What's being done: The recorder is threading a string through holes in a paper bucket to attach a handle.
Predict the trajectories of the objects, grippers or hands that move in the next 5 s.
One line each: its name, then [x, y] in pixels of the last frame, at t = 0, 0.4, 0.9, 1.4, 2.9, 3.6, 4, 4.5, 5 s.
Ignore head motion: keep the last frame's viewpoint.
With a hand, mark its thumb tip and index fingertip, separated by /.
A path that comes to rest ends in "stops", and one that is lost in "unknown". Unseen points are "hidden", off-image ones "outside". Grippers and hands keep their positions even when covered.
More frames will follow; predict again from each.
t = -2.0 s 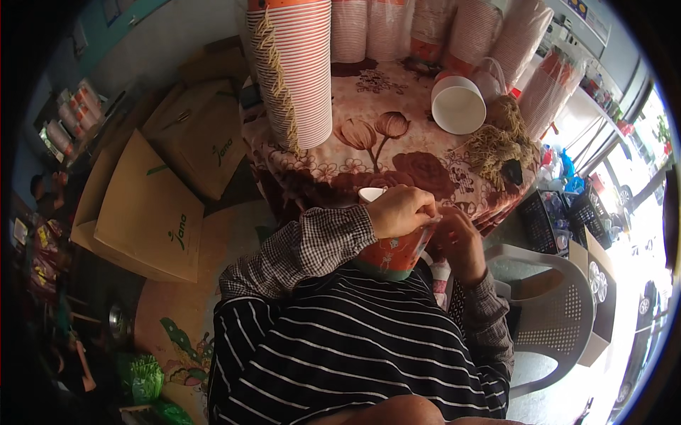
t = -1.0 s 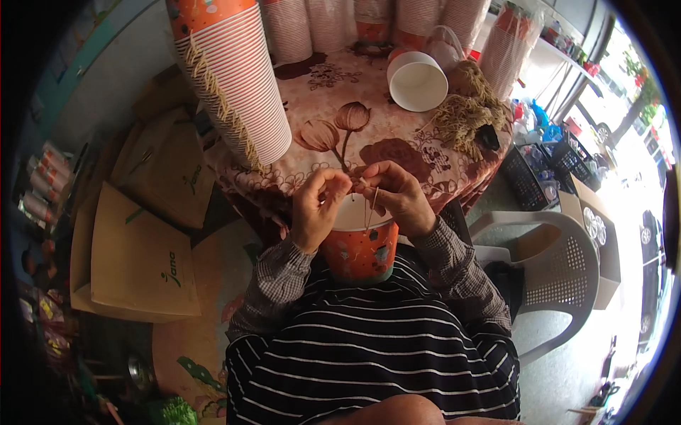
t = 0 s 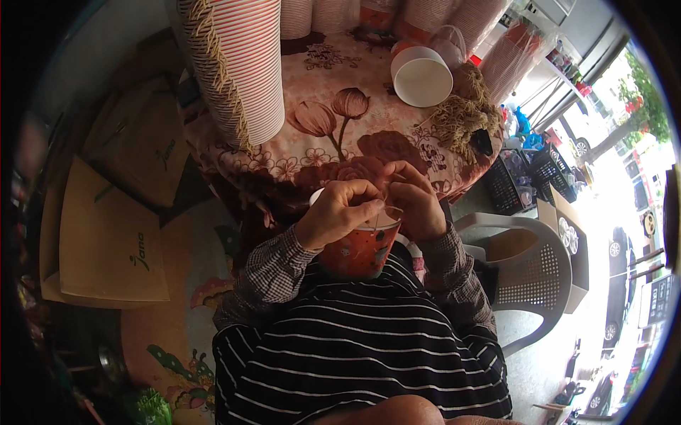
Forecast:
orange printed paper bucket: [356, 239] [357, 239] [355, 239] [356, 239] [358, 239] [368, 230] [366, 228] [379, 227] [377, 226]
twine handle string: [381, 214] [381, 209] [380, 207] [379, 205] [385, 203] [391, 223] [381, 221] [381, 215] [378, 202]
left hand: [382, 201]/[383, 202] [377, 195]/[380, 199] [375, 194]/[379, 199] [379, 193]/[380, 197] [378, 203]/[379, 201] [386, 223]/[383, 220] [380, 231]/[380, 227] [371, 213]/[367, 209] [376, 199]/[371, 192]
right hand: [393, 187]/[389, 173] [401, 198]/[401, 192] [394, 204]/[393, 195] [392, 200]/[388, 189] [408, 182]/[402, 187] [397, 243]/[400, 234] [388, 250]/[391, 240] [392, 219]/[395, 209] [385, 199]/[386, 193]

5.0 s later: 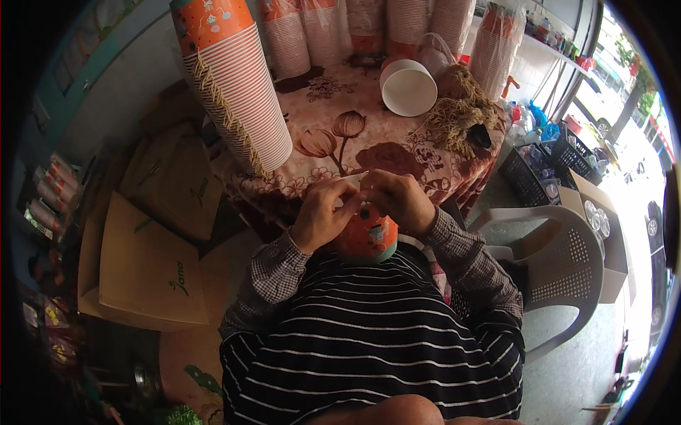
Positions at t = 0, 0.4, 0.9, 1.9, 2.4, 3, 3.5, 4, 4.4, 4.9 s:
orange printed paper bucket: [364, 221] [369, 222] [375, 223] [370, 223] [370, 223] [368, 223] [372, 224] stops
left hand: [360, 198]/[356, 193] [359, 192]/[365, 194] [364, 196]/[368, 194] [364, 192]/[360, 184] [368, 197]/[366, 189] [361, 203]/[361, 198] [356, 202]/[363, 200] stops
right hand: [364, 195]/[366, 190] [359, 186]/[361, 184] [372, 185]/[371, 186] [376, 199]/[376, 199] [375, 198]/[375, 196] [376, 206]/[376, 198] [374, 204]/[372, 199] [378, 206]/[372, 194] [382, 199]/[379, 192] [384, 193]/[385, 186]

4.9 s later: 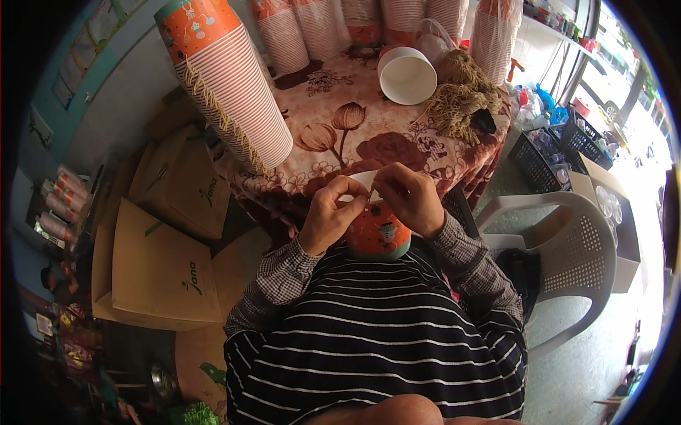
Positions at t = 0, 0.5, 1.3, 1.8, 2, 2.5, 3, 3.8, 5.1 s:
twine handle string: [370, 197] [373, 203] [377, 194] [386, 198] [389, 201] [384, 221] [387, 223] [380, 227] [378, 227]
left hand: [365, 198]/[366, 192] [369, 209]/[368, 206] [376, 197]/[374, 195] [374, 208]/[367, 207] [373, 213]/[365, 211] [360, 220]/[354, 220] stops
right hand: [381, 186]/[382, 179] [378, 184]/[381, 180] [380, 187]/[382, 179] [419, 166]/[417, 154] [428, 169]/[426, 158] [411, 219]/[408, 205] [420, 218]/[409, 204] [415, 229]/[408, 217] [415, 228]/[408, 215]

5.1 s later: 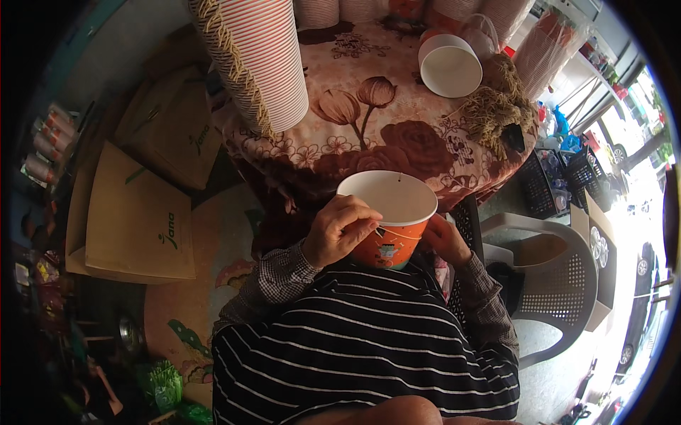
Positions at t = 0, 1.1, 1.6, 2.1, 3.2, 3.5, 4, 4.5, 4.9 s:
orange printed paper bucket: [386, 220] [386, 220] [389, 219] [385, 220] [397, 175] [381, 189] [424, 160] stops
twine handle string: [398, 233] [399, 232] [402, 230] [400, 231] [343, 185] [374, 182] [412, 179] [401, 185] hidden
left hand: [377, 223]/[374, 217] [377, 220]/[378, 215] [347, 195]/[357, 182] [338, 193]/[347, 183] [359, 217]/[349, 207] [377, 241]/[377, 213] [352, 206]/[358, 190] [373, 198]/[378, 185] [413, 180]/[417, 163]
right hand: [425, 230]/[419, 213] [424, 229]/[419, 212] [422, 231]/[416, 219] [421, 231]/[414, 219] [412, 232]/[410, 216] [433, 211]/[424, 211] [457, 202]/[447, 198] stops

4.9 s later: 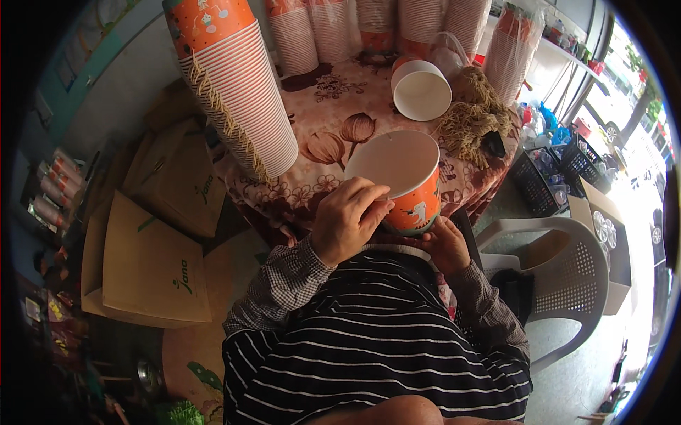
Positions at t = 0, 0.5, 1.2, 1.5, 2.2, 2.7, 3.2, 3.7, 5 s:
orange printed paper bucket: [397, 183] [397, 182] [370, 73] outside outside hidden [389, 121] [350, 210] [422, 152]
twine handle string: hidden hidden hidden hidden hidden [129, 14] [205, 45] [354, 144] [329, 144]
left hand: [387, 202]/[387, 187] [386, 189]/[383, 177] [302, 82]/[299, 80] [188, 2]/[191, 2] [121, 16]/[127, 13] [103, 11]/[106, 11] [302, 59]/[319, 42] [340, 192]/[334, 182] [278, 161]/[283, 142]
right hand: [442, 216]/[433, 219] [436, 218]/[429, 218] [432, 221]/[427, 212] [424, 227]/[419, 219] [411, 240]/[405, 234] [406, 245]/[399, 239] [442, 216]/[439, 199] [421, 199]/[420, 186] [454, 177]/[429, 168]

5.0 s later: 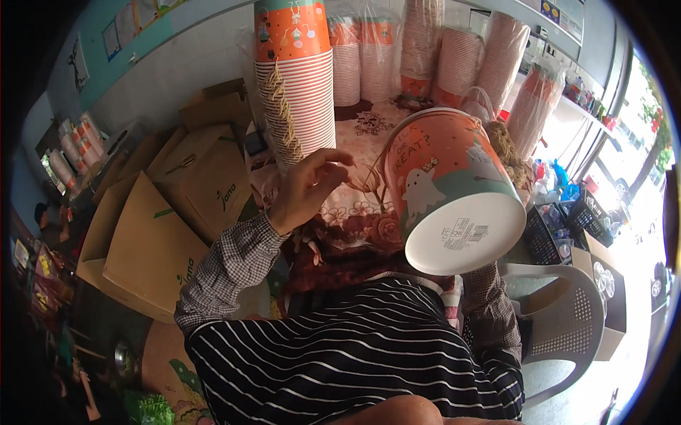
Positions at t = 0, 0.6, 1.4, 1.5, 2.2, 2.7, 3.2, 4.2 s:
orange printed paper bucket: [452, 191] [446, 193] [441, 161] [439, 159] [441, 144] [427, 96] [321, 6] [287, 6]
twine handle string: [373, 172] [374, 176] [376, 188] [375, 187] [367, 166] hidden hidden [266, 30]
left hand: [346, 173]/[352, 158] [367, 178]/[369, 166] [369, 203]/[379, 181] [366, 204]/[378, 184] [356, 173]/[365, 153] [351, 133]/[352, 127] [273, 15]/[275, 13] [251, 27]/[247, 29]
right hand: [476, 216]/[456, 206] [477, 229]/[456, 218] [454, 204]/[441, 196] [451, 204]/[441, 198] [448, 195]/[440, 190] [448, 152]/[436, 145] [417, 108]/[394, 107] [458, 250]/[451, 247]

